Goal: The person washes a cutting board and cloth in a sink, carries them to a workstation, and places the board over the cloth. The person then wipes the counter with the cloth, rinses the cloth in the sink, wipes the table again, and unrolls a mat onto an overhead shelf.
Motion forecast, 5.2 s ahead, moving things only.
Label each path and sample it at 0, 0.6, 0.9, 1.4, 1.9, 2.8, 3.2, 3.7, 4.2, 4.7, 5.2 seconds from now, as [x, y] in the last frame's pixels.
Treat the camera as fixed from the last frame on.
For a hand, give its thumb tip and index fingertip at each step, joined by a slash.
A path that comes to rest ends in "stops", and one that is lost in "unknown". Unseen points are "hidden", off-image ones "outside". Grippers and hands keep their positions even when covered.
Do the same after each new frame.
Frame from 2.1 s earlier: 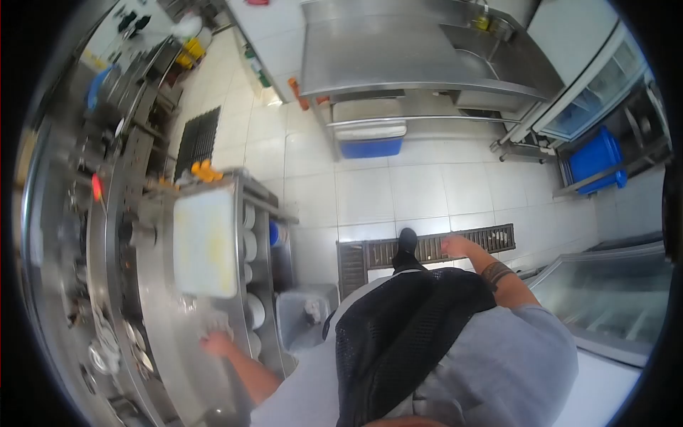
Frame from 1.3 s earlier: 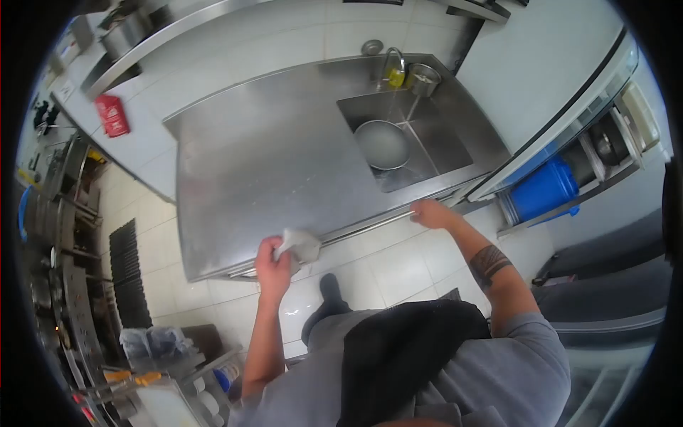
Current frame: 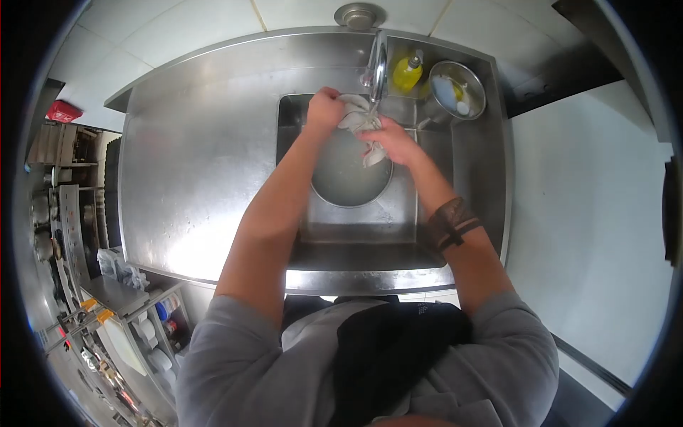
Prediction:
small off-white dishcloth: [362, 121] [375, 123] [373, 128] [364, 124] [362, 121] [370, 127] [395, 96] [376, 175] [351, 225] [280, 305] [221, 379]
left hand: [346, 106]/[341, 96] [376, 118]/[382, 110] [346, 149]/[342, 113] [365, 133]/[368, 115] [353, 122]/[356, 115] [385, 114]/[377, 114] [359, 122]/[349, 122] [370, 146]/[396, 143] [363, 212]/[355, 202] [294, 318]/[254, 287] [225, 386]/[202, 381]
right hand: [360, 131]/[355, 123] [376, 116]/[374, 115] [368, 138]/[367, 136] [362, 141]/[360, 136] [354, 130]/[354, 135] [356, 135]/[358, 137] [375, 97]/[380, 97] [370, 181]/[368, 185] [346, 234]/[349, 229] [283, 313]/[294, 301] [219, 373]/[214, 368]

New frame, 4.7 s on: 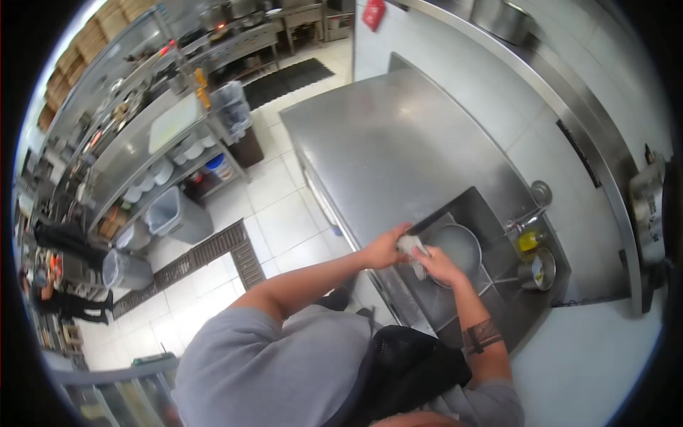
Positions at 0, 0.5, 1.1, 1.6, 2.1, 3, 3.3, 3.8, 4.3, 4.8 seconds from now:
small off-white dishcloth: [411, 249] [283, 230] [145, 192] [132, 195] [119, 163] [118, 169] [136, 146] [126, 157] [154, 111] [119, 176]
left hand: [409, 263]/[412, 225] [277, 236]/[266, 209] [129, 201]/[122, 190] [122, 187]/[121, 176] [108, 164]/[102, 161] [140, 246]/[140, 255] [135, 223]/[136, 229] [152, 233]/[151, 241] [157, 237]/[158, 246] [145, 222]/[144, 230]
right hand: [414, 252]/[413, 258] [295, 225]/[294, 219] [150, 176]/[154, 171] [140, 188]/[140, 184] [126, 146]/[127, 142] [114, 176]/[113, 172] [135, 151]/[133, 148] [125, 158]/[122, 158] [148, 113]/[153, 106] [118, 182]/[114, 184]

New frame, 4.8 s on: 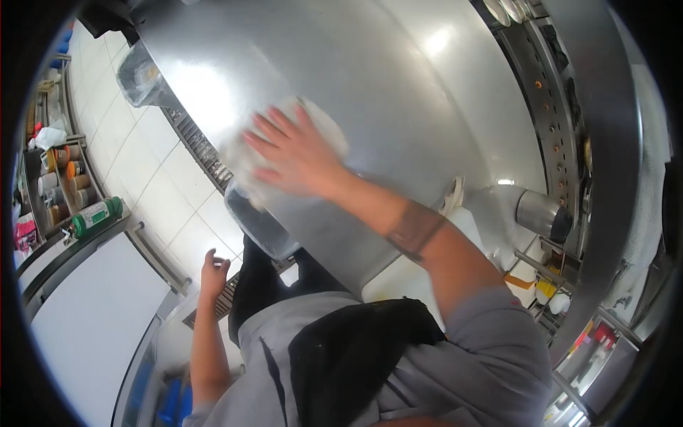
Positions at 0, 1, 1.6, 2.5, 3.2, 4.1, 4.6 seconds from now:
small off-white dishcloth: [286, 149] [489, 129] outside [236, 140] [133, 58] [385, 244] [383, 249]
left hand: [227, 262]/[214, 250] [221, 270]/[208, 262] [220, 293]/[207, 286] [165, 252]/[160, 244] [159, 297]/[154, 292] [150, 253]/[144, 232] [165, 297]/[160, 290]
right hand: [259, 172]/[251, 135] [483, 123]/[492, 109] outside [210, 161]/[197, 123] [120, 74]/[116, 63] [361, 244]/[393, 236] [291, 352]/[297, 349]

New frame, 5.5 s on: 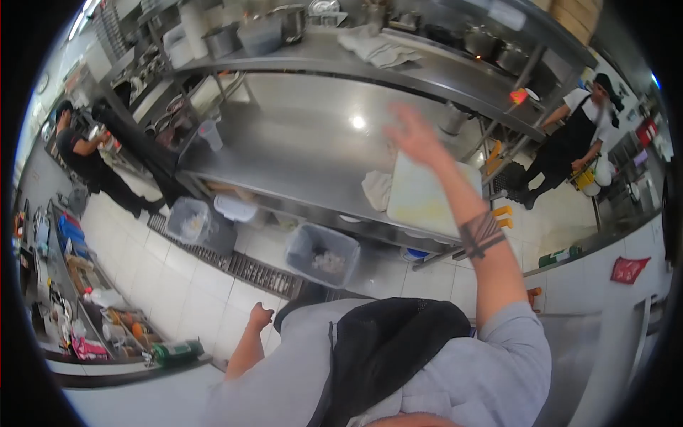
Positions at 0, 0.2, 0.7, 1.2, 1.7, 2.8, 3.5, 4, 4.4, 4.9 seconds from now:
large white ribbed towel: [379, 48] [364, 42] [364, 81] [338, 173] [404, 113] [307, 109] [327, 203] [298, 205] [303, 200] [310, 195]
left hand: [271, 311]/[262, 305] [263, 339]/[260, 338] [230, 288]/[228, 287] [231, 255]/[226, 251] [292, 336]/[287, 339] [325, 344]/[313, 351] [285, 274]/[273, 269] [266, 196]/[274, 191] [289, 211]/[276, 176] [288, 215]/[270, 171]
right hand: [388, 130]/[392, 108] [359, 56]/[367, 34] [327, 101]/[328, 82] [308, 165]/[316, 149] [378, 101]/[391, 96] [286, 109]/[290, 98] [324, 210]/[304, 199] [298, 182]/[310, 164] [290, 185]/[293, 168] [304, 168]/[295, 159]

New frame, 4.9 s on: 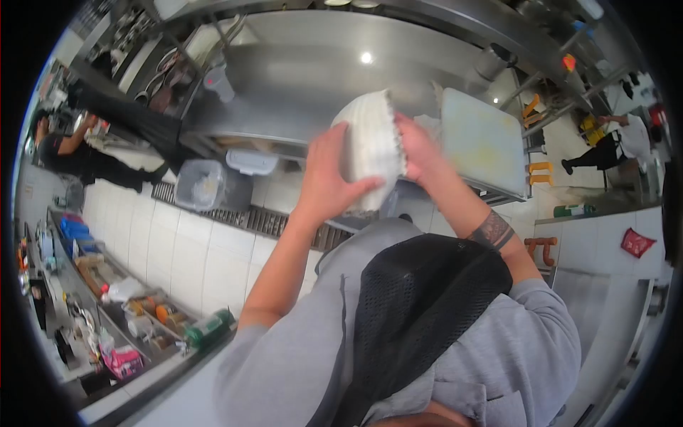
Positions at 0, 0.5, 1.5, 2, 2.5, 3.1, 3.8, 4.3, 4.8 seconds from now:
large white ribbed towel: [370, 147] [369, 154] [350, 152] [335, 176] [316, 177] [392, 156] [374, 128] [414, 130] [483, 63]
orange silicone spatula: [569, 63] [569, 63] [564, 52] outside hidden hidden hidden outside outside
left hand: [372, 181]/[345, 126] [366, 159]/[366, 144] [332, 146]/[335, 144] [316, 178]/[320, 183] [296, 174]/[307, 177] [386, 138]/[389, 121] [366, 119]/[373, 89] [283, 84]/[304, 65] outside
right hand: [384, 120]/[369, 109] [380, 128]/[371, 112] [559, 57]/[559, 56] outside [335, 122]/[328, 115] [399, 129]/[401, 129] [380, 119]/[389, 109] [535, 98]/[537, 95] [611, 100]/[607, 99]

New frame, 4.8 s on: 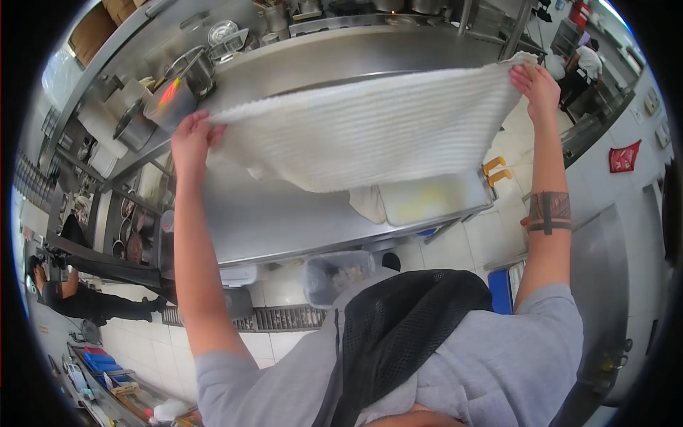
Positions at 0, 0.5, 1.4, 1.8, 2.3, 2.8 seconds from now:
large white ribbed towel: [363, 130] [376, 59] [369, 62] [362, 63] [375, 58] [377, 57]
left hand: [208, 123]/[207, 112] [282, 53]/[255, 34] [282, 49]/[258, 36] [278, 49]/[255, 45] [294, 65]/[273, 56] [286, 68]/[266, 58]
right hand: [526, 62]/[522, 62] [458, 30]/[478, 14] [441, 27]/[449, 15] [438, 33]/[440, 27] [454, 52]/[460, 42] [459, 51]/[467, 45]

